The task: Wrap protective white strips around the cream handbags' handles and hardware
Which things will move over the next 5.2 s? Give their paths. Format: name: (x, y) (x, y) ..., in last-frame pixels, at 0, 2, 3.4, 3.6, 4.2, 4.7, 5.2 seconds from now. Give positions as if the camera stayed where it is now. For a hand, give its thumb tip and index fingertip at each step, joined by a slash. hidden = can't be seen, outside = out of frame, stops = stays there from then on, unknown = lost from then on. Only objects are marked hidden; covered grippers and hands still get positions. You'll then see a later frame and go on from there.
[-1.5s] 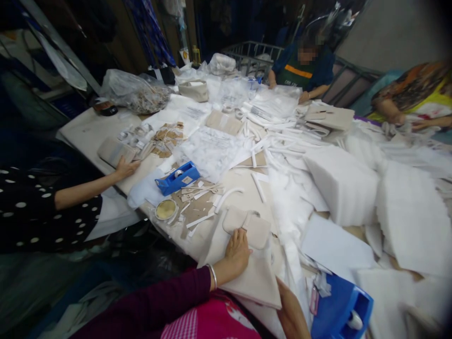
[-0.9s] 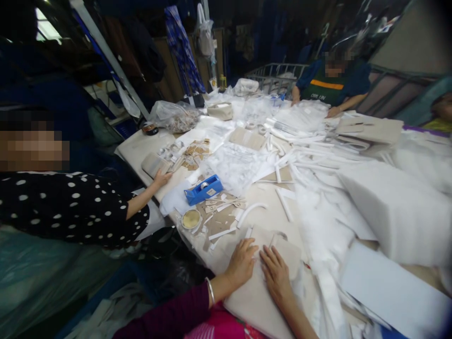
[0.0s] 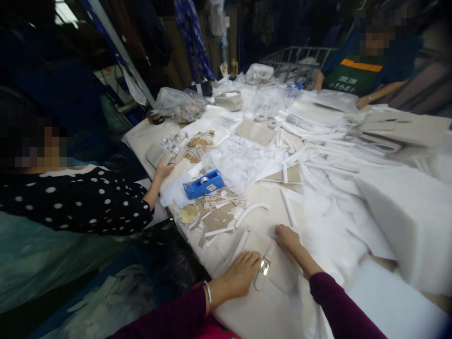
cream handbag with gold clasp: (260, 290) (253, 299) (254, 277) (255, 289) (256, 278) (247, 264) (254, 270)
left hand: (250, 277)/(265, 260) (238, 287)/(254, 266) (250, 274)/(262, 267) (248, 261)/(259, 252) (253, 261)/(260, 254) (222, 201)/(226, 198) (231, 192)/(230, 191)

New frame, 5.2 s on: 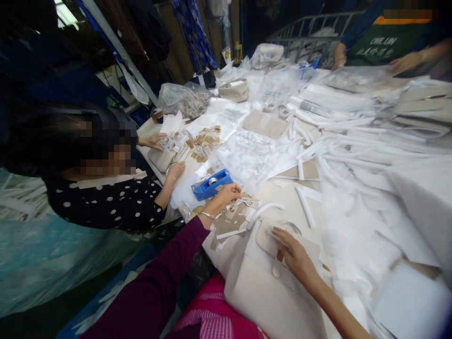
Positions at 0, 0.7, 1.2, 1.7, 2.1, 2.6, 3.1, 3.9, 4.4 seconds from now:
cream hang tag with strap: (239, 196) (325, 250) (306, 251) (291, 240) (298, 228) (301, 215) (299, 209) (288, 201) (289, 204)
left hand: (243, 197)/(241, 196) (298, 207)/(297, 207) (298, 218)/(294, 218) unknown
right hand: (279, 244)/(271, 233) (323, 245)/(318, 235) (299, 244)/(300, 236) (289, 233)/(296, 228) (298, 230)/(301, 229) (298, 213)/(299, 212) (299, 211)/(300, 212) (292, 208)/(293, 215) (292, 206)/(292, 210)

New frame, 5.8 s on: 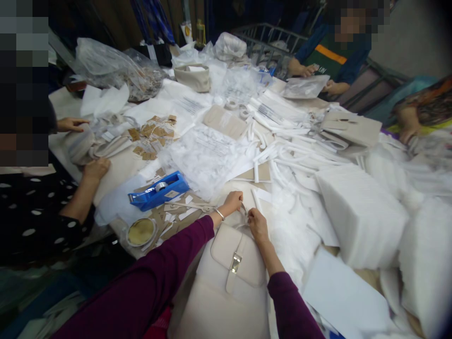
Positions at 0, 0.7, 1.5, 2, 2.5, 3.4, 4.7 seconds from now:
cream hang tag with strap: (246, 215) (265, 209) (256, 282) (224, 265) (174, 264) hidden (227, 271)
small white wrapping sheet: hidden hidden hidden hidden hidden (109, 208) (198, 275)
left hand: (239, 205)/(242, 203) (255, 222)/(254, 228) (253, 248)/(252, 251) (238, 267)/(245, 253) (126, 242)/(134, 237) (112, 222)/(108, 212) (201, 271)/(207, 261)
right hand: (252, 221)/(250, 220) (258, 213)/(255, 216) (253, 263)/(245, 249) unknown

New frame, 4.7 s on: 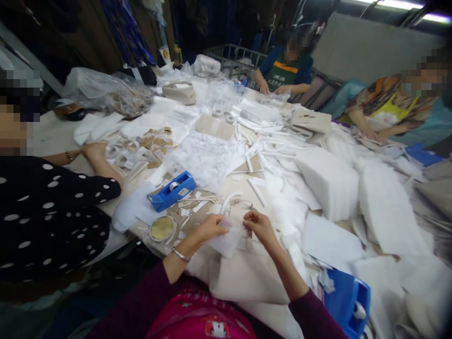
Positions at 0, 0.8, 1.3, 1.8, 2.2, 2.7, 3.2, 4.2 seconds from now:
cream hang tag with strap: (250, 222) (267, 188) (267, 208) (262, 217) (257, 216) (254, 203) (254, 207) (258, 200)
small white wrapping sheet: (227, 236) (242, 210) (248, 216) (255, 222) (250, 211) (247, 205) (246, 206) (247, 199)
left hand: (229, 232)/(231, 227) (243, 207)/(241, 205) unknown
right hand: (245, 221)/(245, 219) (262, 191)/(258, 192) (268, 212)/(261, 212) (267, 222)/(260, 222) (262, 209)/(254, 203) (254, 208)/(248, 204) (255, 208)/(251, 207) (260, 207)/(247, 192)

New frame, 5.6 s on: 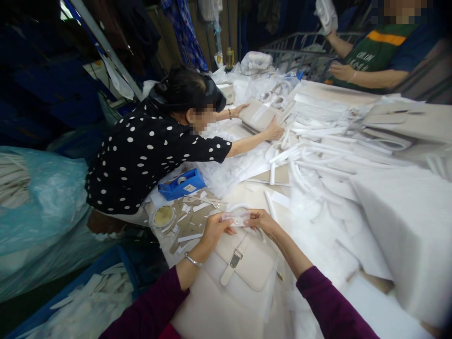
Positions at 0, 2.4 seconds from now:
cream hang tag with strap: (237, 222) (244, 231)
small white wrapping sheet: (237, 219) (244, 230)
left hand: (236, 220)/(236, 218) (239, 234)/(242, 222)
right hand: (245, 223)/(240, 217) (241, 238)/(245, 238)

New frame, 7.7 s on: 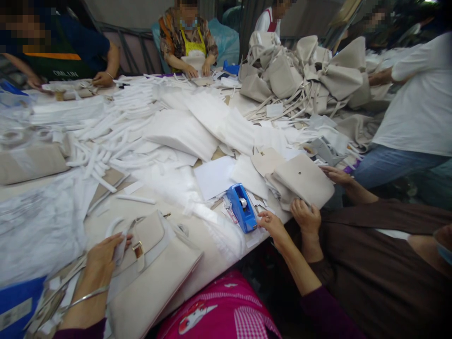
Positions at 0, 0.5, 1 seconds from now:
piece of clear tape: (256, 218) (226, 226) (190, 236)

